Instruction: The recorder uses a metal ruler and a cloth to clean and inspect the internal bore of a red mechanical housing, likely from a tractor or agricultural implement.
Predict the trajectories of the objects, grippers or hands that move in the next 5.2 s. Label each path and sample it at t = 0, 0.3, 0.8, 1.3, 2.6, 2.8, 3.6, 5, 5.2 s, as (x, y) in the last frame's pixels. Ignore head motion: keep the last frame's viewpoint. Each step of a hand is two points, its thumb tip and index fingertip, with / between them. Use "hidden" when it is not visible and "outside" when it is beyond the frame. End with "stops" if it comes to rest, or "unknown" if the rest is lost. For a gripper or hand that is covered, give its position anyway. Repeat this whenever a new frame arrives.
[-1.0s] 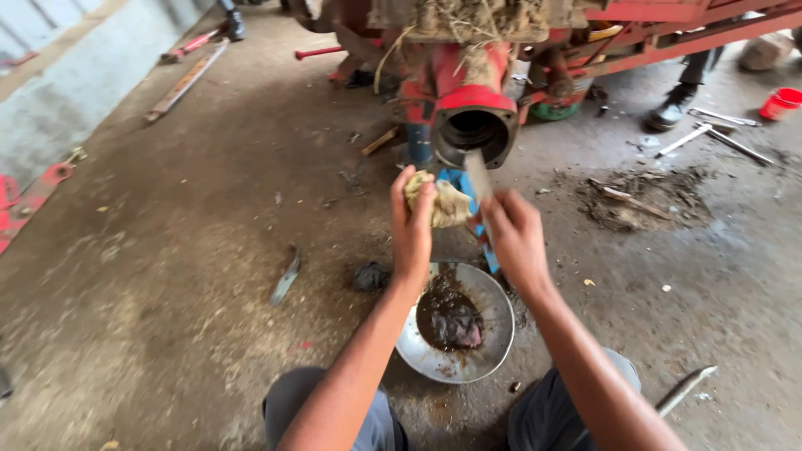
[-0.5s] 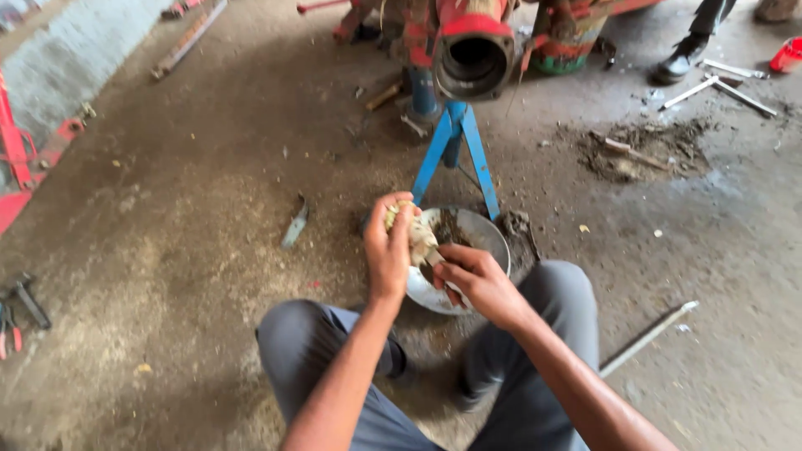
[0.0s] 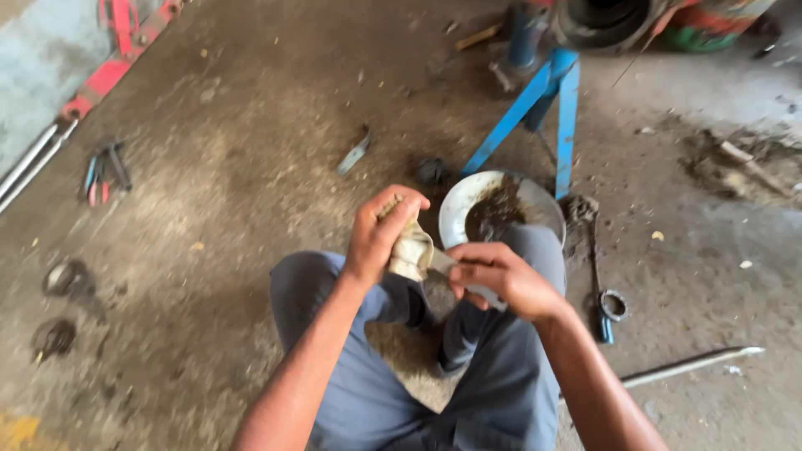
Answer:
flat metal ruler: (457, 272) (429, 237) (419, 186) (416, 198) (436, 202) (443, 191) (440, 189) (652, 87) (652, 93)
crumpled yellowish cloth: (409, 244) (400, 227) (405, 212) (402, 218) (418, 226) (421, 234) (419, 218) (579, 125) (578, 130)
left hand: (411, 202)/(421, 208) (395, 197)/(394, 193) (406, 193)/(400, 192) (405, 194)/(405, 190) (418, 198)/(423, 197) (423, 208)/(426, 200) (410, 185)/(415, 189) (599, 89)/(604, 102) (598, 96)/(604, 110)
right hand: (452, 272)/(442, 277) (425, 249)/(417, 249) (426, 188)/(432, 203) (418, 214)/(422, 199) (435, 211)/(434, 201) (442, 203)/(441, 209) (454, 204)/(460, 188) (685, 87)/(680, 95) (661, 90)/(656, 103)

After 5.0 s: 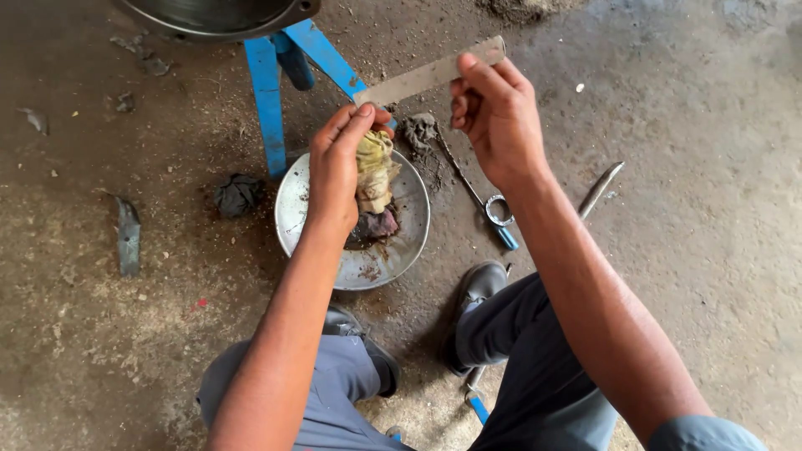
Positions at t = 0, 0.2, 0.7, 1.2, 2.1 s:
flat metal ruler: (430, 75) (434, 79) (438, 91) (421, 100) (589, 66)
crumpled yellowish cloth: (373, 169) (377, 173) (375, 189) (376, 196) (491, 239)
left hand: (367, 110)/(384, 119) (372, 117)/(390, 125) (363, 153)/(371, 132) (371, 145)/(378, 158) (490, 205)/(494, 217)
right hand: (469, 60)/(468, 68) (442, 73)/(445, 86) (451, 83)/(450, 94) (422, 93)/(421, 103) (615, 59)/(599, 72)

